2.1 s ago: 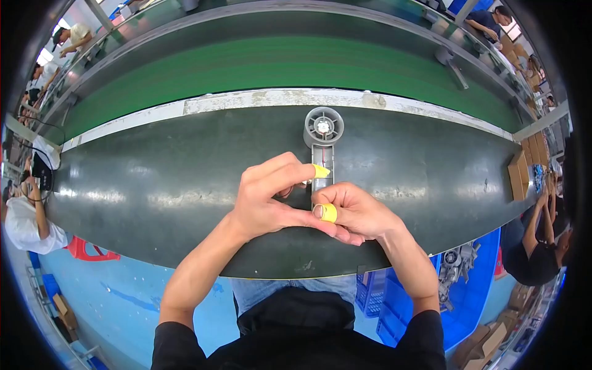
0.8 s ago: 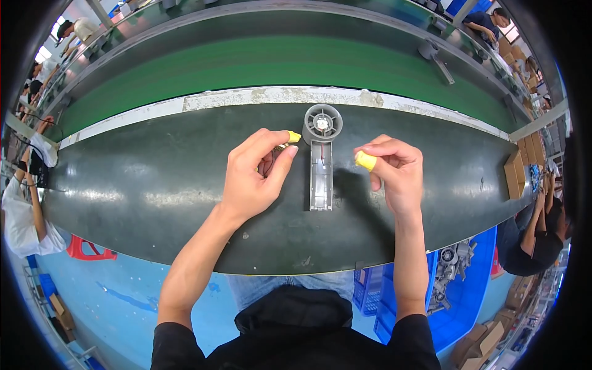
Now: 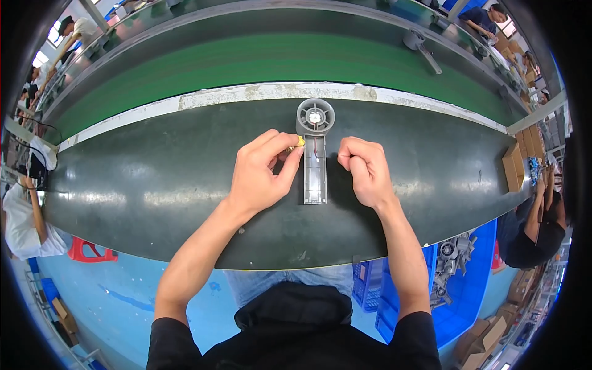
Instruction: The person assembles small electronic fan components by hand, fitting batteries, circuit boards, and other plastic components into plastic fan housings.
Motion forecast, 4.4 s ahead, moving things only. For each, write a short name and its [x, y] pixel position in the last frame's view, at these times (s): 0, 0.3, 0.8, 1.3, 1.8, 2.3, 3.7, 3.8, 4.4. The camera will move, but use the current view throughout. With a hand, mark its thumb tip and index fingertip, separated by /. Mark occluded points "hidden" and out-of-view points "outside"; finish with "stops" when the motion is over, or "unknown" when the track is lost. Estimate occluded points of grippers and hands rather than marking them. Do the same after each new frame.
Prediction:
blue battery with circuit board: [280, 157] [281, 156] [281, 153] [281, 156] [284, 155] [299, 160] [304, 160] [304, 161] [302, 165]
left hand: [299, 150]/[299, 141] [312, 164]/[313, 155] [303, 151]/[303, 150] [296, 151]/[296, 142] [290, 153]/[294, 134] [296, 164]/[302, 144] [295, 169]/[304, 153] stops
right hand: [352, 160]/[352, 165] [352, 157]/[352, 164] [315, 155]/[312, 144] [316, 153]/[312, 143] [317, 156]/[316, 146] [319, 156]/[319, 145] [321, 164]/[322, 152] stops

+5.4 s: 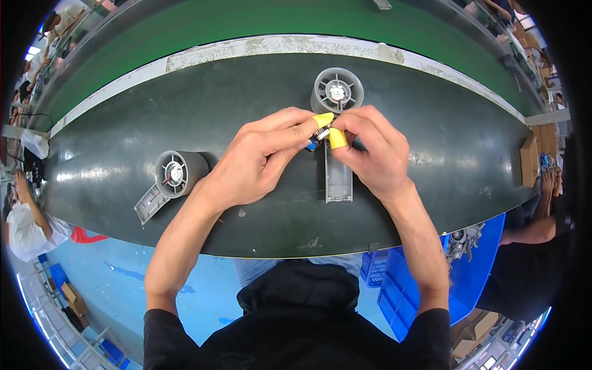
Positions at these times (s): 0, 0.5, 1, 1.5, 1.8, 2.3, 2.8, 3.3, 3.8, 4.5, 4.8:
grey plastic fan housing: [338, 129] [342, 128] [303, 34] [163, 17] stops
blue battery with circuit board: [316, 140] [316, 135] [262, 80] [142, 40] stops
grey plastic fan housing: [169, 184] [169, 184] [169, 184] [169, 184] [169, 184] [267, 45] outside outside [458, 34] [477, 264] [456, 282]
grey plastic fan housing: [382, 4] [382, 4] [382, 4] [382, 4] [382, 4] [382, 4] [382, 4] [382, 4] [434, 41] hidden hidden
left hand: [298, 143]/[321, 124] [305, 139]/[322, 115] [255, 7]/[258, 12] [170, 24]/[171, 21] [150, 203]/[147, 170] [309, 73]/[298, 64] [315, 45]/[324, 59] [324, 47]/[332, 74] [304, 45]/[313, 65] [295, 43]/[301, 62] [278, 40]/[285, 53]
right hand: [338, 135]/[340, 122] [351, 131]/[356, 113] [308, 49]/[303, 39] outside [324, 47]/[317, 44] [325, 90]/[319, 71] [361, 18]/[348, 19] outside [454, 83]/[435, 77] [464, 266]/[456, 262] [443, 276]/[440, 276]

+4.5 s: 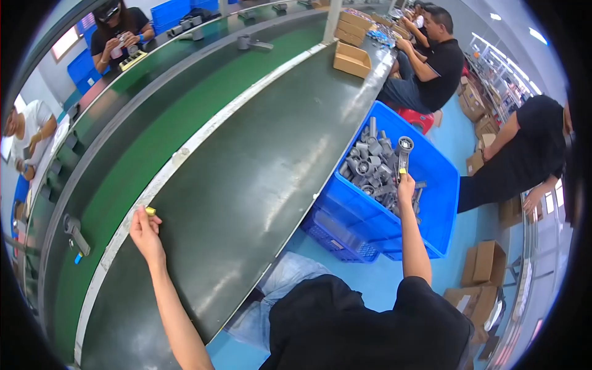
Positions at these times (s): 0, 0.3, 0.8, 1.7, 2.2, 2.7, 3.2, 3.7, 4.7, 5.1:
grey plastic fan housing: [404, 155] [420, 178] hidden hidden hidden hidden hidden hidden hidden hidden
left hand: [138, 208]/[150, 212] [131, 213]/[141, 215] [147, 208]/[159, 213] [131, 202]/[139, 197] [147, 215]/[155, 204] [128, 230]/[144, 215] [119, 227]/[144, 218] [113, 238]/[137, 215] [125, 226]/[125, 228] [121, 243]/[106, 255]
right hand: [401, 168]/[394, 175] [410, 188]/[408, 191] [410, 171]/[414, 173] [140, 212]/[144, 221] [155, 226]/[151, 225] [130, 245]/[156, 260] [127, 243]/[155, 265] [121, 235]/[156, 269] [377, 85]/[380, 86] [366, 61]/[373, 55]

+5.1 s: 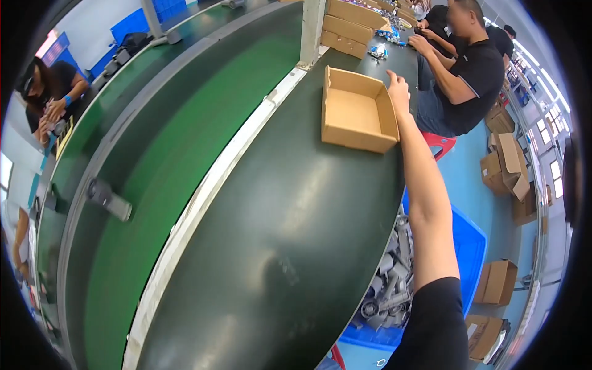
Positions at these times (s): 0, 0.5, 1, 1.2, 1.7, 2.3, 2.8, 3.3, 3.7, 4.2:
grey plastic fan housing: [107, 198] [107, 198] [107, 198] [107, 198] [107, 198] [107, 198] [107, 198] [100, 216] [148, 368] outside
blue battery with circuit board: hidden hidden hidden hidden hidden [210, 313] [230, 334] [229, 348] [228, 361] [228, 361]
left hand: outside outside outside outside [135, 360]/[125, 360] [140, 366]/[131, 366] [141, 367]/[131, 368] [139, 369]/outside outside outside
right hand: [377, 84]/[387, 71] [371, 60]/[376, 60] [377, 75]/[386, 72] [387, 107]/[401, 103] [226, 340]/[228, 331] [210, 297]/[209, 284] [230, 325]/[221, 308] [112, 229]/[123, 228] outside [198, 325]/[177, 318]

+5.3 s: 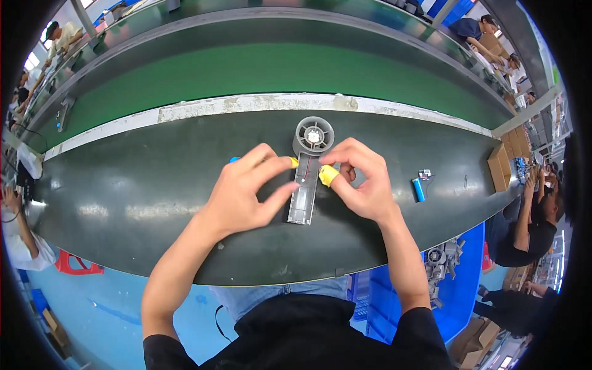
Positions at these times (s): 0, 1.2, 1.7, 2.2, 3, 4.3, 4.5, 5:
blue battery with circuit board: [236, 160] [279, 181] [253, 168] [237, 159] [273, 170] [285, 173] [249, 170] [288, 172]
left hand: [286, 182]/[290, 165] [305, 202]/[300, 164] [304, 204]/[307, 184] [288, 183]/[292, 163] [292, 167]/[294, 165] [299, 172]/[296, 164] [298, 168]/[298, 141] [299, 184]/[301, 154]
right hand: [332, 172]/[325, 162] [311, 187]/[316, 182] [308, 184]/[318, 194] [340, 153]/[335, 144] [308, 171]/[307, 163] [311, 175]/[309, 165] [313, 172]/[312, 160] [313, 170]/[310, 159]

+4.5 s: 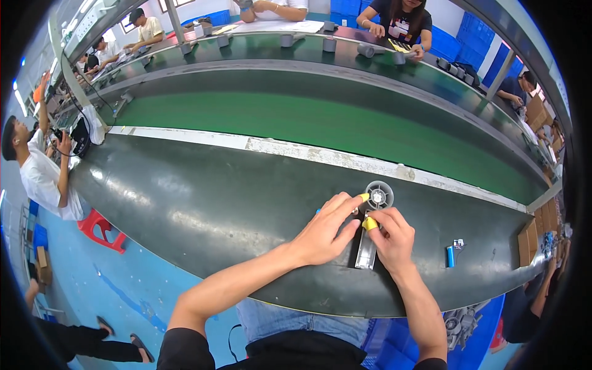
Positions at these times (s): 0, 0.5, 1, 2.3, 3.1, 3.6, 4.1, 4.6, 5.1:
grey plastic fan housing: [372, 222] [374, 220] [374, 220] [375, 222] [374, 223] [376, 224] [374, 227] [376, 225] [375, 191]
blue battery with circuit board: [321, 212] [351, 222] [351, 225] [358, 228] [360, 228] [362, 229] [360, 231] [362, 227] [348, 192]
left hand: [361, 219]/[366, 198] [357, 233]/[364, 209] [351, 232]/[361, 209] [353, 228]/[363, 217] [353, 229]/[363, 221] [355, 231]/[363, 221] [349, 230]/[363, 221] [355, 228]/[367, 218] [342, 196]/[356, 165]
right hand: [369, 226]/[372, 216] [370, 224]/[370, 215] [370, 224]/[372, 216] [372, 229]/[376, 221] [373, 230]/[377, 219] [375, 229]/[380, 220] [374, 230]/[378, 222] [377, 228]/[381, 219] [378, 209]/[383, 188]

